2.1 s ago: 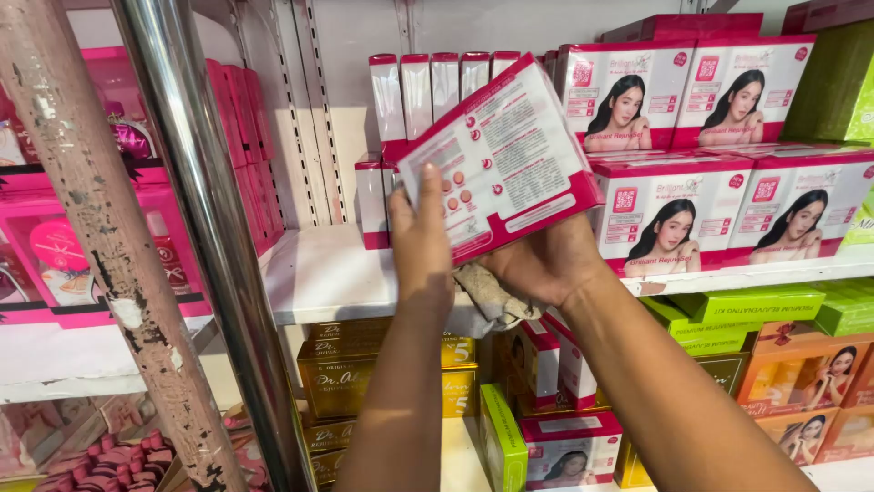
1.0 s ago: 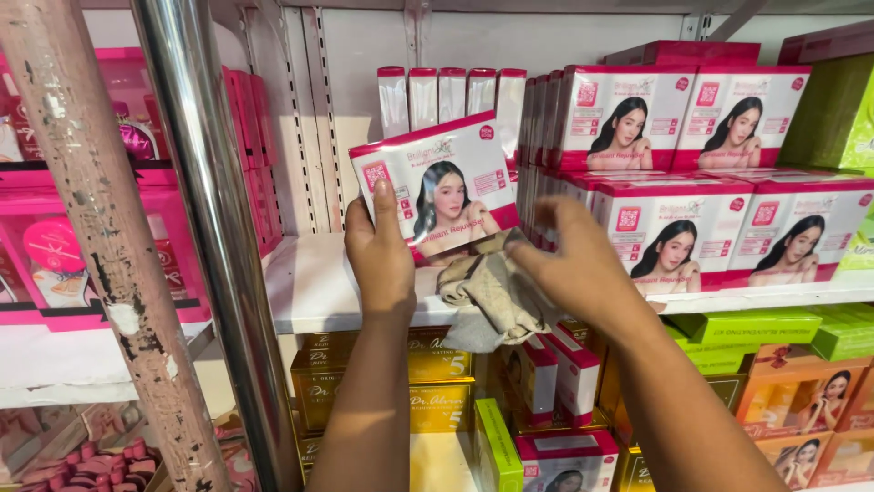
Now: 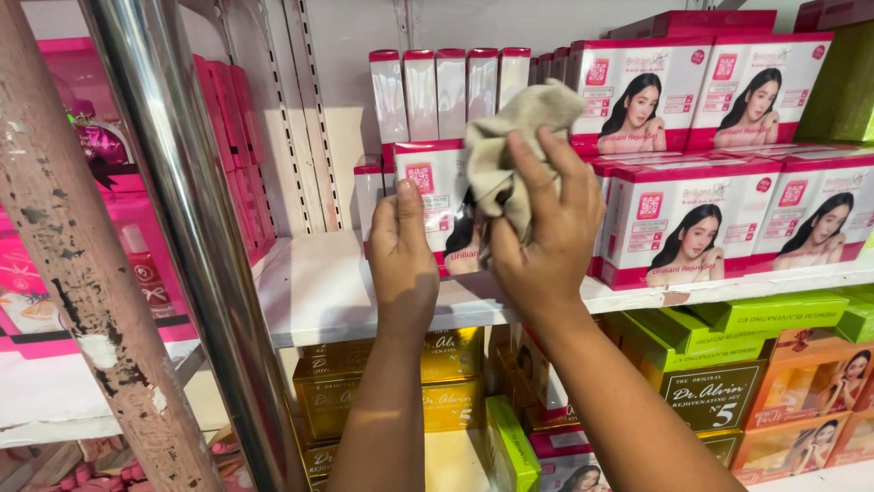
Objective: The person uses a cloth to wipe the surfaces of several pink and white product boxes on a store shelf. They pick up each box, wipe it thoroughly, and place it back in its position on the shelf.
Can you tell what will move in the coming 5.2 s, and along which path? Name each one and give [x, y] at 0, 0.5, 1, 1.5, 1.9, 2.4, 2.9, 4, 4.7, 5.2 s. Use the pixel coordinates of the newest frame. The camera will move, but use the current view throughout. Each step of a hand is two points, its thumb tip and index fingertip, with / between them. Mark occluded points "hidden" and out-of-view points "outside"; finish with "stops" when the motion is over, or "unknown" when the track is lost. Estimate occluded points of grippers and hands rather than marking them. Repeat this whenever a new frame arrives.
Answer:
pink and white product box: [444, 205] [458, 203] [468, 210] [447, 186] [444, 198] [501, 173] [443, 153] [445, 216] [518, 181] [447, 201]
beige cloth: [512, 153] [553, 146] [528, 116] [546, 193] [508, 163] [458, 194] [458, 178] [519, 172] [427, 154] [526, 161]
left hand: [404, 187]/[430, 212] [396, 183]/[422, 209] [403, 187]/[431, 204] [370, 183]/[406, 188] [395, 186]/[430, 185] [410, 193]/[431, 192] [399, 189]/[414, 171] [389, 185]/[419, 193] [405, 198]/[415, 192] [376, 185]/[401, 187]
right hand: [492, 213]/[502, 146] [556, 188]/[560, 123] [525, 135]/[521, 66] [538, 215]/[574, 159] [487, 218]/[521, 154] [453, 239]/[470, 177] [421, 262]/[461, 165] [479, 236]/[516, 164] [426, 217]/[419, 160] [511, 162]/[543, 114]

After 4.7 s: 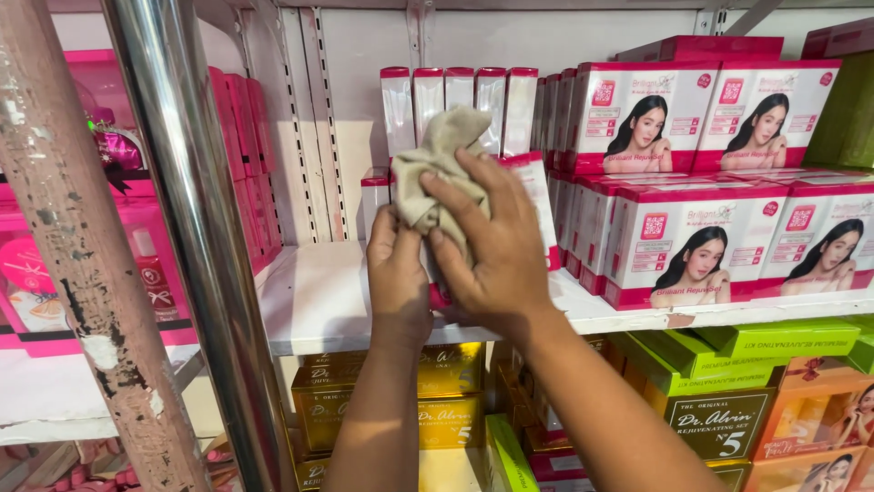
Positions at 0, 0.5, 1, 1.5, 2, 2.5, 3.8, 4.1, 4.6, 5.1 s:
pink and white product box: [526, 198] [455, 217] [420, 202] [387, 189] [359, 178] [327, 114] [370, 93] [365, 92] [372, 97] [373, 98]
beige cloth: [437, 171] [533, 180] [453, 187] [568, 222] [586, 252] stops
left hand: [415, 212]/[424, 207] [387, 199]/[411, 201] [358, 202]/[393, 187] [325, 230]/[341, 220] [334, 235]/[326, 239] [367, 128]/[315, 128] [368, 111]/[344, 92] [369, 119]/[349, 103] [372, 147]/[355, 100] [377, 156]/[362, 108]
right hand: [434, 232]/[429, 177] [520, 180]/[553, 134] [435, 249]/[441, 198] [523, 256]/[537, 218] [427, 248]/[416, 198] [383, 178]/[367, 126] [398, 151]/[391, 90] [390, 159]/[375, 111] [387, 175]/[382, 117] [397, 190]/[385, 125]

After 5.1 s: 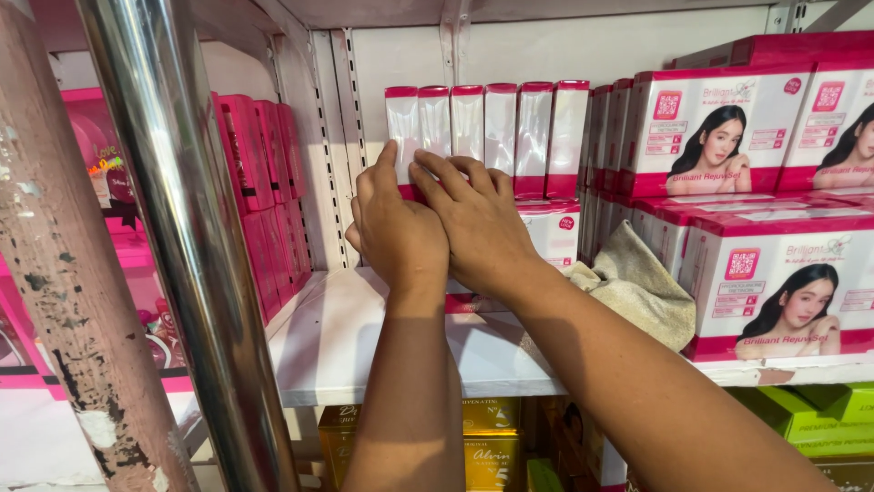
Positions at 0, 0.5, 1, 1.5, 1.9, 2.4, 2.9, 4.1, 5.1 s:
left hand: [407, 198]/[391, 147] [414, 197]/[394, 153] [414, 202]/[409, 147] [468, 209]/[467, 152] [554, 271]/[535, 191] [566, 274]/[539, 206] [569, 272]/[545, 207] [581, 293]/[546, 208] [698, 274]/[647, 185]
right hand: [429, 235]/[415, 166] [428, 243]/[418, 183] [439, 218]/[429, 165] [496, 228]/[490, 174] [583, 245]/[572, 194] [568, 267]/[585, 186] [573, 270]/[615, 181] [585, 267]/[626, 206] [824, 290]/[864, 208]

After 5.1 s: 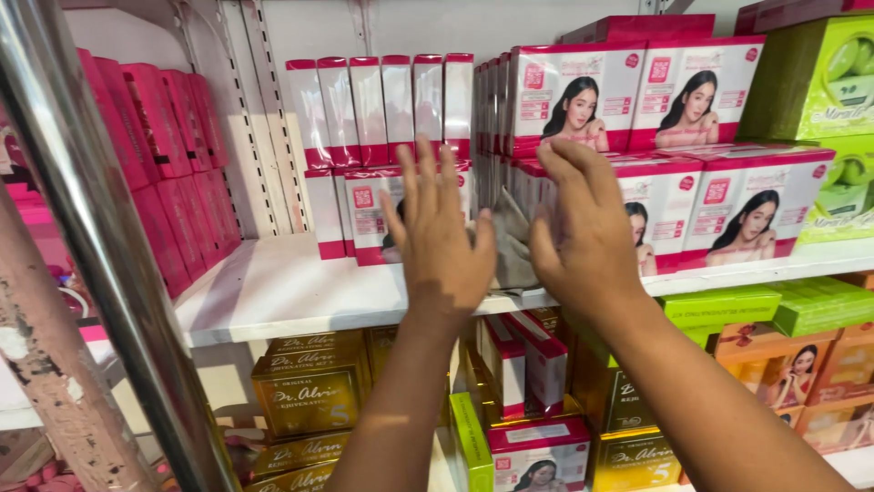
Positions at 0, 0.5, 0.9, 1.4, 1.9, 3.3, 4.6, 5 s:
beige cloth: [511, 249] [511, 249] [511, 249] [511, 249] [511, 249] [423, 283] [426, 209] [482, 154]
pink and white product box: [642, 219] [642, 219] [605, 215] [592, 214] [498, 211] [357, 207] [399, 227] [419, 240]
left hand: [486, 210]/[439, 143] [611, 216]/[566, 134] [597, 243]/[558, 183] [598, 241]/[556, 187] [484, 181]/[462, 184] [266, 196]/[281, 217] [311, 197]/[344, 199] [334, 205]/[359, 205]
right hand: [541, 212]/[547, 153] [639, 188]/[650, 136] [633, 194]/[658, 135] [618, 162]/[649, 152] [535, 136]/[554, 106] [426, 316]/[417, 276] [404, 273]/[384, 213] [461, 220]/[453, 168]

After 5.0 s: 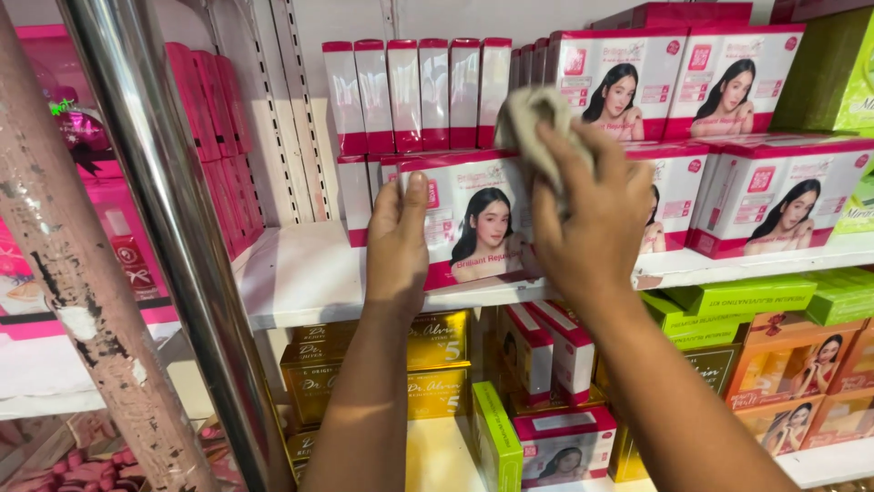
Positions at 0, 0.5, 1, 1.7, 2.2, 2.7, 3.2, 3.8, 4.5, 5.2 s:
beige cloth: [535, 133] [446, 138] [537, 101] [445, 211] [446, 201] [463, 149] [651, 124] [582, 105] [427, 178] [469, 166]
pink and white product box: [471, 219] [472, 229] [460, 203] [444, 159] [451, 153] [413, 192] [538, 174] [467, 200] [487, 177] [437, 200]
left hand: [414, 178]/[429, 180] [428, 181]/[439, 176] [383, 170]/[411, 178] [356, 186]/[402, 187] [374, 177]/[403, 167] [378, 187]/[436, 154] [411, 178]/[413, 165] [375, 180]/[408, 177] [382, 194]/[407, 185] [368, 186]/[393, 180]
right hand: [540, 193]/[538, 140] [463, 169]/[456, 135] [542, 135]/[556, 92] [442, 278]/[430, 243] [454, 276]/[433, 215] [434, 228]/[479, 133] [591, 185]/[623, 141] [535, 160]/[586, 106] [435, 244]/[432, 179] [478, 226]/[475, 172]

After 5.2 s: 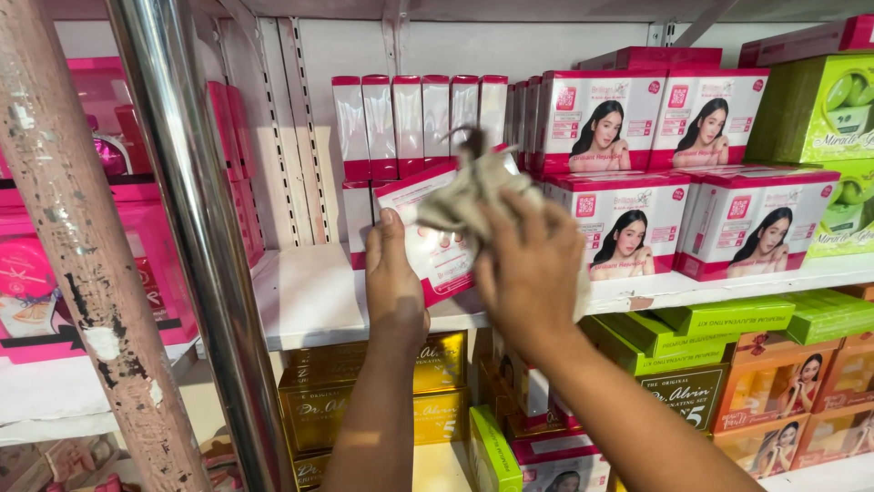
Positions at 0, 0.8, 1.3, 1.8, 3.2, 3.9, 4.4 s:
beige cloth: [475, 198] [477, 169] [506, 153] [447, 273] [524, 277] stops
pink and white product box: [444, 230] [450, 236] [420, 207] [341, 188] [324, 201] [318, 195] [322, 174]
left hand: [379, 216]/[401, 209] [393, 214]/[421, 217] [366, 226]/[384, 220] [343, 221]/[295, 211] [344, 210]/[303, 201] [350, 214]/[276, 188] [360, 230]/[311, 194]
right hand: [485, 255]/[484, 204] [493, 225]/[507, 160] [527, 209]/[546, 145] [468, 275]/[447, 245] [334, 204]/[337, 181] [334, 214]/[303, 157] [332, 218]/[295, 179]

